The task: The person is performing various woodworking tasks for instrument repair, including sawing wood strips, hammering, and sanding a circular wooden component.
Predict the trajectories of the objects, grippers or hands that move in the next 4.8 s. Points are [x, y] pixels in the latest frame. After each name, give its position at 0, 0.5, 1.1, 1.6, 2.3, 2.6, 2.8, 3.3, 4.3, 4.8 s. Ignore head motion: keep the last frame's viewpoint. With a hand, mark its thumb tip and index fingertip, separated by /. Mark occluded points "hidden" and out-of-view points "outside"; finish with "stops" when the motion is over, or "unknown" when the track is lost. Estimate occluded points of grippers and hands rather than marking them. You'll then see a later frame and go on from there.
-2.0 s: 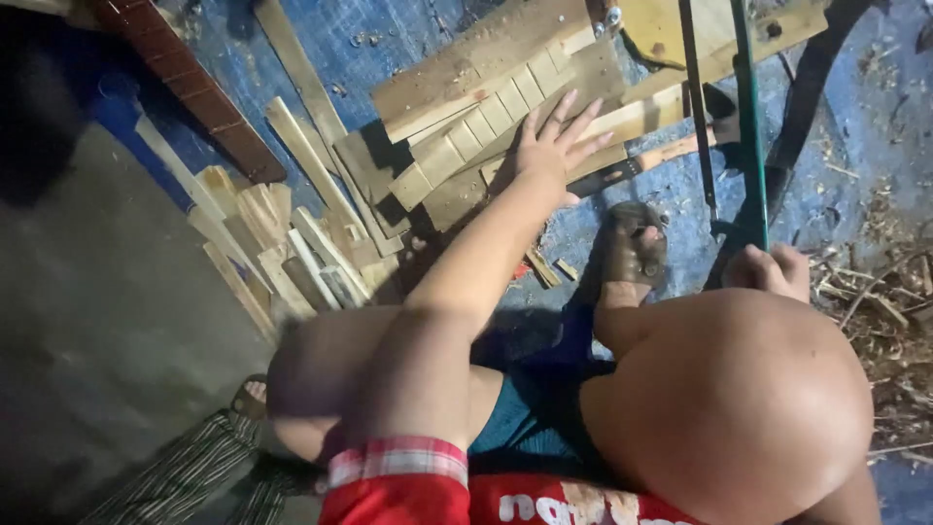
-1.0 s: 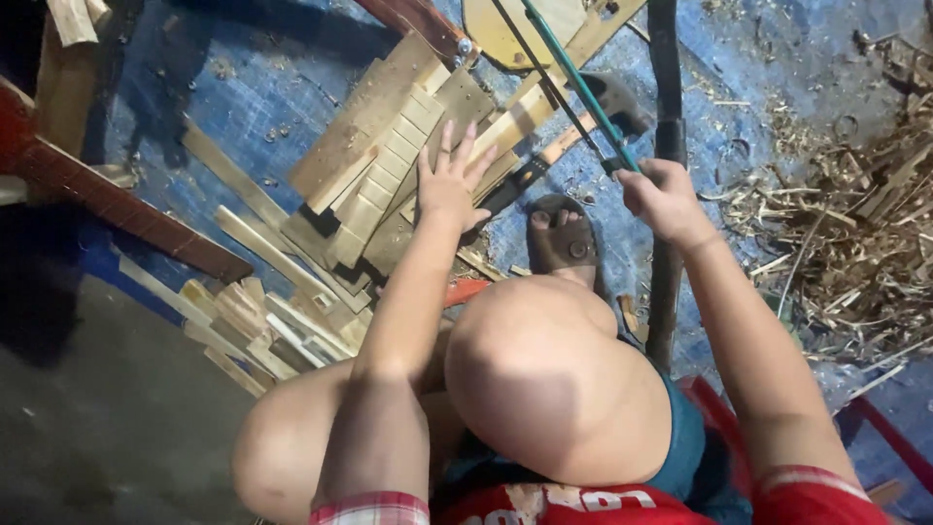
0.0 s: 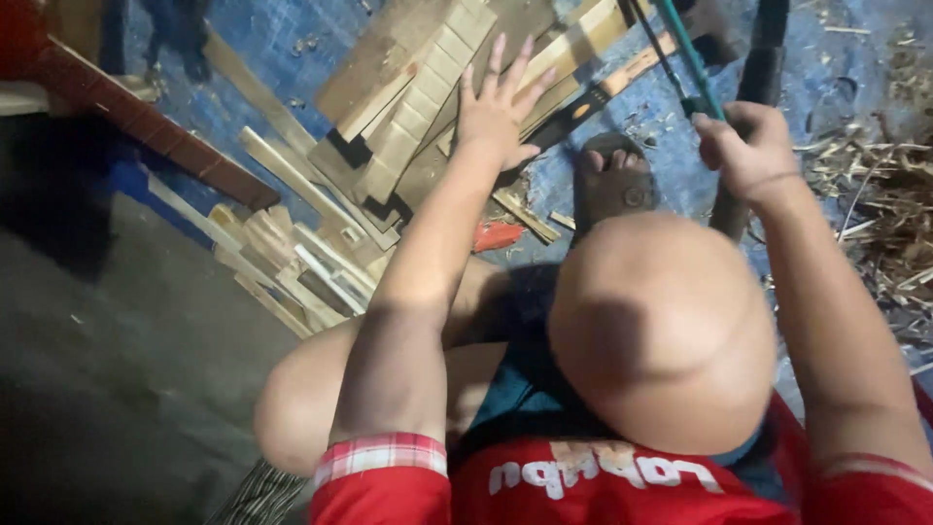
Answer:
green-framed hacksaw: [676, 29] [693, 68] [655, 3] [665, 29] [641, 9] [677, 28] [671, 5] [662, 16] outside [671, 33]
right hand: [706, 123]/[705, 144] [733, 179]/[726, 185] [692, 112]/[694, 133] [731, 206]/[725, 210] [704, 179]/[704, 202] [760, 195]/[759, 216] [764, 169]/[765, 197] [749, 180]/[741, 194] [682, 120]/[688, 157] [732, 190]/[742, 225]

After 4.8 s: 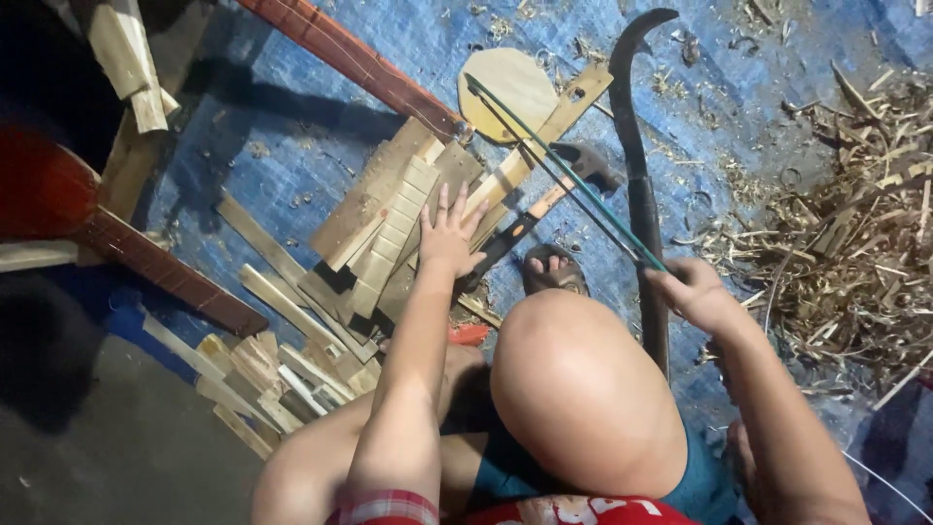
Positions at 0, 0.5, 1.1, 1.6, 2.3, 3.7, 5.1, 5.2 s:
green-framed hacksaw: [571, 175] [518, 122] [560, 171] [514, 119] [555, 156] [522, 113] [581, 188] [574, 179]
right hand: [646, 278]/[663, 305] [587, 226]/[602, 250] [630, 276]/[644, 303] [578, 218]/[594, 245] [623, 260]/[638, 284] [574, 201]/[589, 233] [655, 298]/[669, 330] [649, 287]/[662, 316]

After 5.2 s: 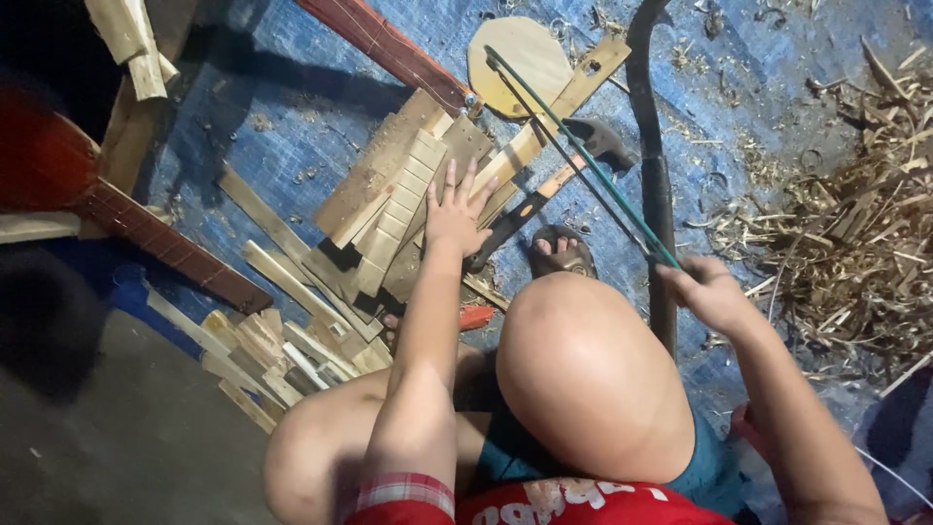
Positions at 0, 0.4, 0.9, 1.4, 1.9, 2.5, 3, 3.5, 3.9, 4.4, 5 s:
green-framed hacksaw: [586, 157] [518, 81] [581, 154] [534, 112] [570, 146] [529, 96] [572, 135] [540, 101] [559, 124] [557, 119] [566, 130]
right hand: [660, 271]/[672, 302] [586, 189]/[598, 211] [648, 262]/[656, 284] [605, 211]/[618, 238] [641, 249]/[652, 272] [596, 194]/[610, 222] [644, 256]/[650, 268] [600, 204]/[615, 233] [624, 232]/[637, 262] [623, 228]/[636, 257] [634, 246]/[645, 269]

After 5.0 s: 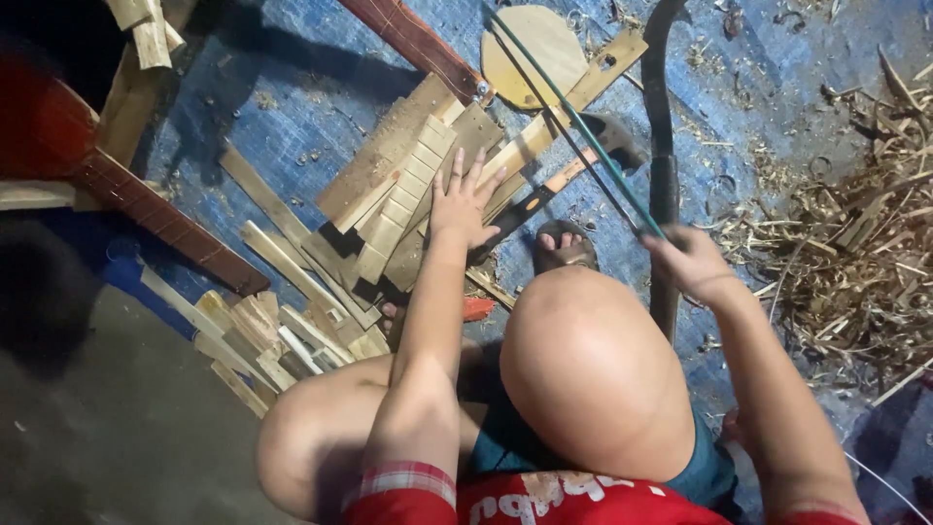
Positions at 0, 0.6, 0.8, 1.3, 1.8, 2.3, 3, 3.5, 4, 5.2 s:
green-framed hacksaw: [580, 125] [551, 82] [537, 84] [608, 163] [534, 84] [612, 175] [524, 75] [594, 160] [561, 122] [535, 56]
right hand: [644, 244]/[653, 268] [598, 180]/[609, 210] [597, 186]/[613, 215] [688, 286]/[686, 304] [594, 181]/[607, 208] [694, 301]/[709, 333] [581, 175]/[600, 204] [659, 266]/[665, 287] [633, 226]/[634, 235] [589, 166]/[605, 198]

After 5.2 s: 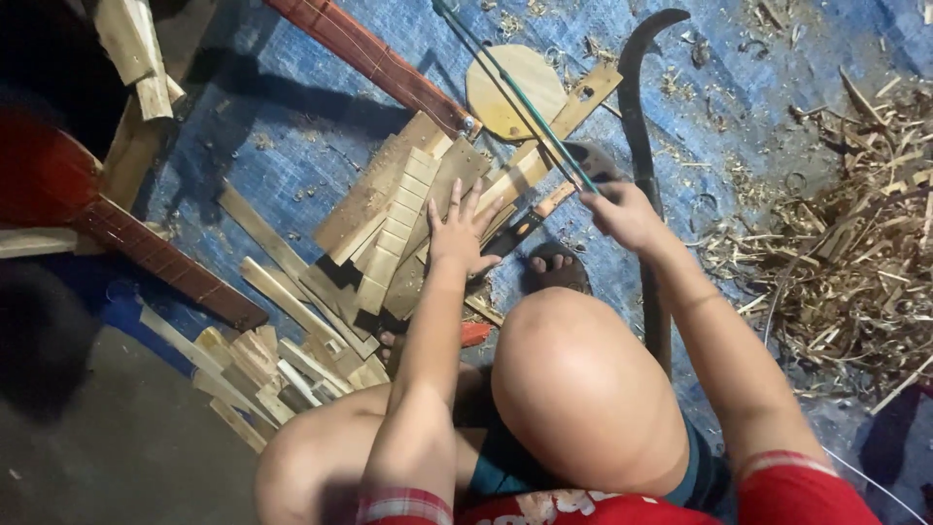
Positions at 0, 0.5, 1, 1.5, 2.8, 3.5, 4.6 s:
green-framed hacksaw: [519, 96] [599, 191] [537, 108] [591, 195] [541, 112] [599, 192] [578, 171]
right hand: [577, 197]/[595, 226] [669, 308]/[686, 342] [593, 209]/[606, 238] [658, 309]/[671, 339] [598, 209]/[615, 242] [670, 310]/[677, 335] [650, 286]/[654, 306]

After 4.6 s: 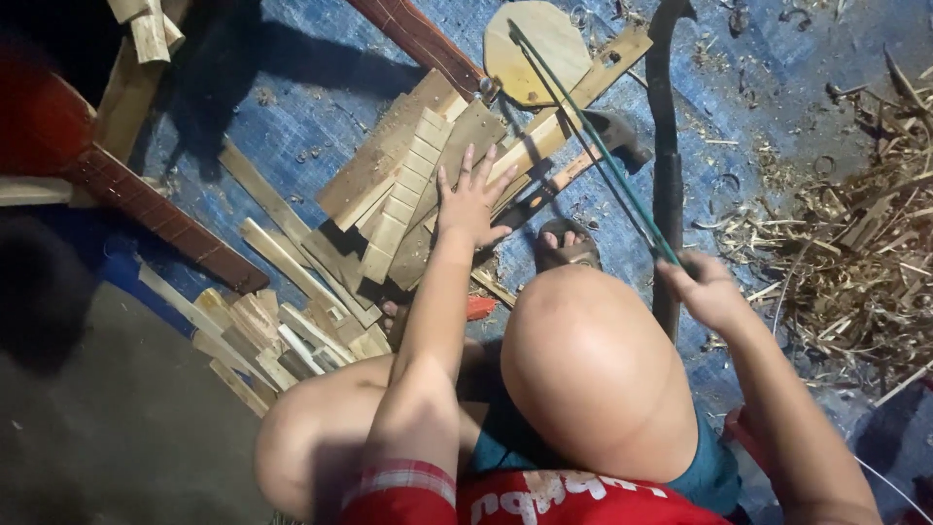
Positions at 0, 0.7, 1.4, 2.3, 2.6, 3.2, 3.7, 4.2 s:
green-framed hacksaw: [598, 143] [601, 144] [575, 89] [566, 74] [601, 118] [587, 124] [611, 129] [621, 142]
left hand: [507, 231]/[513, 168] [510, 233]/[516, 168] [511, 233]/[516, 168] [510, 231]/[516, 167] [511, 229]/[517, 167] [512, 227]/[514, 162] [513, 205]/[520, 167] [506, 199]/[515, 168]
right hand: [664, 268]/[666, 289] [676, 267]/[672, 277] [631, 197]/[635, 217] [619, 172]/[631, 208] [661, 246]/[665, 261] [658, 237]/[669, 262] [674, 254]/[677, 270] [675, 276]/[677, 283]

